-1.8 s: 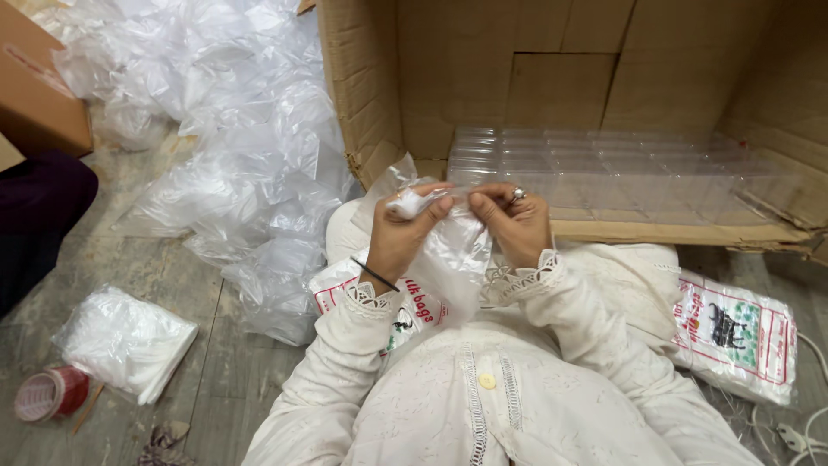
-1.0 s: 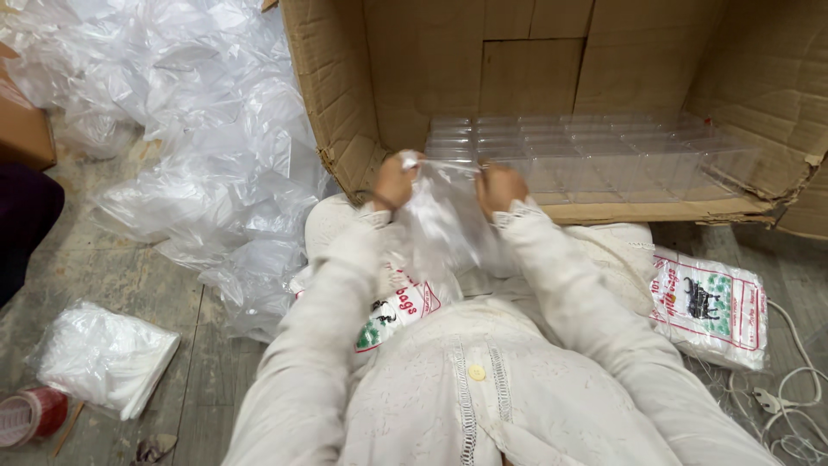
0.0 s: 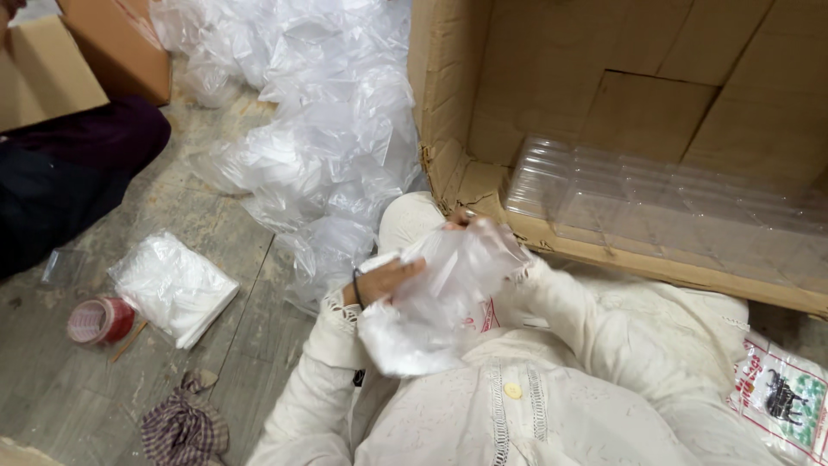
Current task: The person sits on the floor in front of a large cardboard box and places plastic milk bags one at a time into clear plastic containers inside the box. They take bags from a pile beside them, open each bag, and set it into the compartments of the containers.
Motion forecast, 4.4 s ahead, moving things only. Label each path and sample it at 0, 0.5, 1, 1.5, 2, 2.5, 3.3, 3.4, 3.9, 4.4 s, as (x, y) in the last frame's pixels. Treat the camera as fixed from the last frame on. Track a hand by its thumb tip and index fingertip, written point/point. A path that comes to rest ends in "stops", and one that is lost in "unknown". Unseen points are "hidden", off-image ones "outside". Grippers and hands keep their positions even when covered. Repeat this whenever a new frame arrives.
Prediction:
bunch of thin plastic bags: (404, 339) (363, 277) (428, 265) (484, 286) (506, 300) (492, 278) (440, 300) (439, 302) (367, 295) (337, 355)
clear plastic bag: (463, 272) (351, 197) (358, 205) stops
clear plastic container: (453, 272) (353, 194) (362, 197) stops
clear plastic bag: hidden hidden (450, 245) (498, 275) (535, 273) (525, 281) (444, 257) (439, 254) (373, 142) (380, 125)
clear plastic container: (528, 194) (528, 194) (528, 194) (528, 194) (528, 194) (528, 194) (448, 258) (443, 255) (369, 132) (380, 127)
left hand: (422, 279)/(420, 279) (354, 201)/(334, 218) (431, 204)/(432, 190) (493, 231)/(486, 251) (530, 240)/(529, 254) (520, 214)/(528, 222) (409, 233)/(410, 230) (416, 254)/(409, 239) (344, 243)/(336, 248) (343, 292)/(332, 319)
right hand: (453, 235)/(447, 229) (441, 238)/(443, 224) (460, 209)/(455, 205) (524, 239)/(519, 246) (580, 245)/(574, 253) (582, 248)/(584, 244) (469, 255)/(474, 248) (461, 268)/(472, 242) (375, 120)/(378, 129) (400, 126)/(425, 153)

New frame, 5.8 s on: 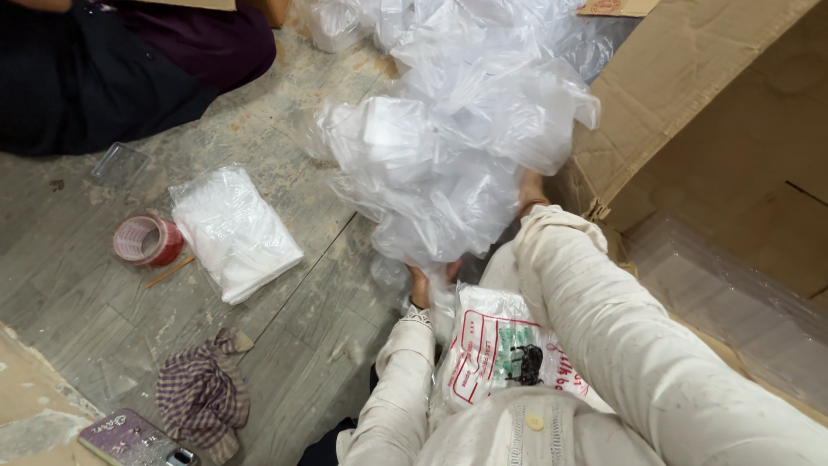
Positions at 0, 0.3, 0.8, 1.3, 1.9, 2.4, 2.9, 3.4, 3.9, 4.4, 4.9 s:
bunch of thin plastic bags: (440, 304) (428, 290) (403, 240) (390, 214) (400, 226) (428, 280) (469, 261) (503, 280) (472, 387) (451, 363) (479, 391)
clear plastic bag: (537, 116) (529, 95) hidden hidden hidden hidden hidden hidden hidden hidden hidden
clear plastic container: (534, 123) (522, 102) hidden hidden hidden hidden hidden hidden hidden hidden hidden
heap of bagged clear containers: (446, 142) (422, 121) (377, 77) (359, 60) (371, 99) (380, 114) stops
clear container wrapped in a bag: hidden hidden hidden hidden (495, 201) (509, 182) (471, 177) (494, 188) (548, 312) (527, 357) (536, 330)
left hand: (414, 240)/(443, 241) (376, 219)/(409, 215) (323, 182)/(360, 165) (319, 155)/(345, 147) (348, 169)/(365, 168) (413, 228)/(421, 232) (484, 181)/(460, 200) (506, 236)/(492, 212) (532, 367)/(516, 358) (497, 302)/(490, 293) (563, 355)/(538, 308)
right hand: (532, 124)/(498, 150) (510, 109)/(475, 134) (483, 58)/(438, 78) (455, 39)/(412, 71) (479, 189)/(504, 179) (471, 236)/(491, 218) (464, 223)/(482, 194) (503, 212)/(537, 166) (561, 322)/(552, 307) (565, 427)/(566, 355) (566, 351)/(561, 348)

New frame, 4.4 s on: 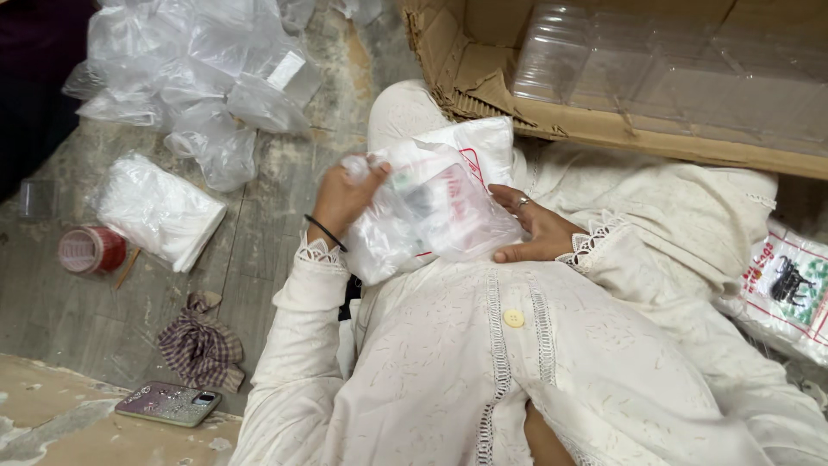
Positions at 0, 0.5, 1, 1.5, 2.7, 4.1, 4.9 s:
bunch of thin plastic bags: (375, 239) (395, 250) (415, 244) (399, 228) (412, 248) (346, 233) (354, 199)
clear container wrapped in a bag: (446, 207) (442, 178) (446, 192) (444, 184) (430, 169) (297, 170) (274, 119)
clear container wrapped in a bag: (278, 93) (278, 93) (278, 93) (278, 93) (278, 93) (278, 93) (297, 50)
left hand: (390, 167)/(388, 163) (457, 186)/(424, 154) (451, 189)/(458, 173) (475, 251)/(501, 226) (436, 185)/(417, 117) (292, 167)/(294, 168) (309, 141)/(309, 151)
right hand: (501, 253)/(493, 192) (484, 187)/(485, 188) (480, 210)/(484, 197) (488, 201)/(490, 175) (447, 207)/(456, 137) (344, 88)/(336, 49) (326, 88)/(313, 33)

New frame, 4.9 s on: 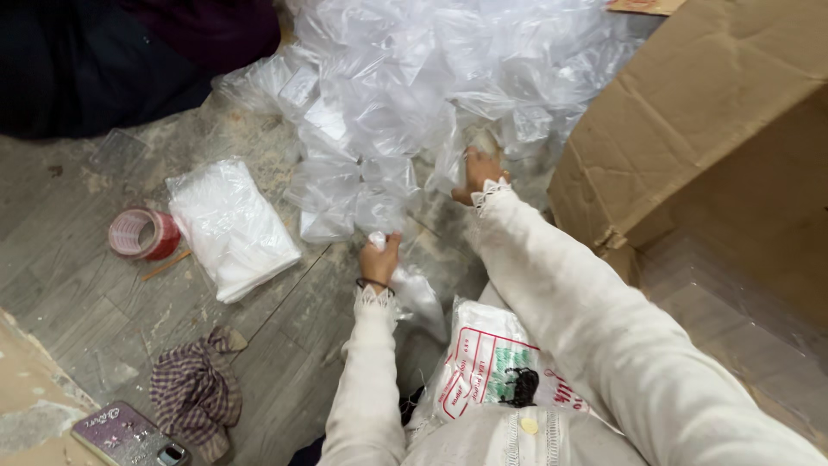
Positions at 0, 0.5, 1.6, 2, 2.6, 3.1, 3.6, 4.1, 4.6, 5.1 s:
bunch of thin plastic bags: (417, 295) (482, 309) outside (520, 427) (516, 428) (511, 433) (491, 441) (508, 415) (502, 401) (491, 383)
clear container wrapped in a bag: (386, 194) (387, 215) stops
clear container wrapped in a bag: (446, 155) (470, 255) outside (646, 388) (621, 415) (622, 422) (580, 398) (594, 364) (590, 354) (583, 355)
left hand: (403, 225)/(395, 229) (483, 253)/(462, 208) (566, 461)/(593, 431) (617, 392)/(632, 343) (591, 396)/(612, 340) (598, 395)/(607, 349) (579, 375)/(597, 318) (568, 360)/(583, 287) (541, 350)/(554, 279) (530, 324)/(541, 266)
right hand: (447, 192)/(461, 143) (528, 298)/(524, 267) (675, 460)/(680, 445) (648, 396)/(640, 395) (656, 408)/(659, 385) (657, 398)/(662, 388) (672, 383)/(670, 378) (616, 385)/(606, 380) (599, 371)/(591, 358) (613, 371)/(605, 358)

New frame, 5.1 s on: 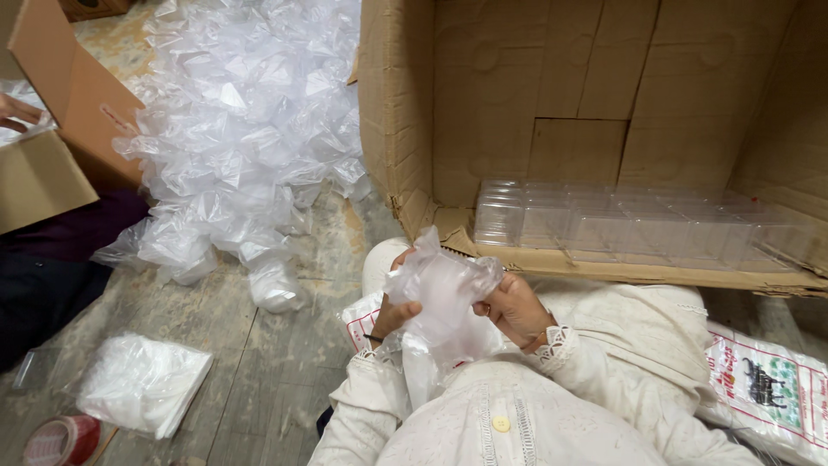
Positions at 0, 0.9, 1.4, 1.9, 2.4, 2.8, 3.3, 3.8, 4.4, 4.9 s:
bunch of thin plastic bags: (422, 365) (415, 372) (416, 372) (417, 374) (421, 377) (422, 378) (419, 378) (324, 353) (320, 267) (491, 285)
clear container wrapped in a bag: (446, 291) (436, 293) (436, 292) (431, 300) (443, 298) (445, 303) (436, 287) (271, 285) (287, 272) (301, 259)
left hand: (417, 299)/(412, 257) (414, 316)/(404, 261) (411, 313)/(394, 251) (413, 304)/(407, 262) (435, 314)/(420, 262) (446, 320)/(423, 266) (433, 294)/(423, 257) (272, 289)/(283, 284) (287, 237)/(288, 238) unknown
right hand: (477, 291)/(470, 287) (467, 282)/(461, 291) (464, 281)/(460, 281) (464, 324)/(453, 285) (458, 337)/(458, 279) (457, 336)/(455, 285) (444, 324)/(443, 276) (442, 292)/(451, 238) (484, 253)/(487, 244) (478, 293)/(482, 261)

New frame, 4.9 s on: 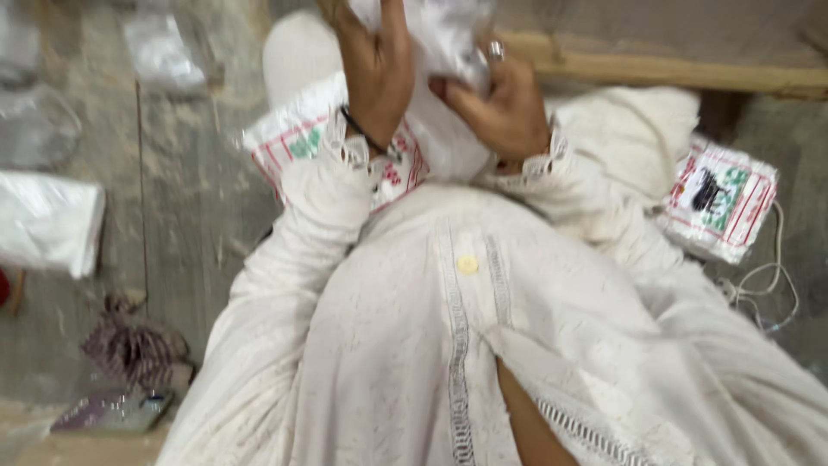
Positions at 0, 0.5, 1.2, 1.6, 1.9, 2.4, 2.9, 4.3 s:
bunch of thin plastic bags: (446, 91) (457, 117) (474, 131) (428, 186) (514, 91) (539, 123) (522, 196) (276, 40)
clear plastic bag: hidden (488, 86) (499, 73) (486, 181) (572, 56) (614, 4) (611, 186) hidden
clear plastic container: hidden (609, 6) (609, 6) (609, 6) (589, 22) (611, 30) (621, 184) hidden
right hand: (429, 102)/(436, 52) (506, 79)/(507, 73) (515, 92)/(507, 90) (568, 131)/(556, 134) (620, 13)/(624, 4) (661, 41)/(651, 47) (612, 167)/(611, 161) (578, 43)/(595, 24)

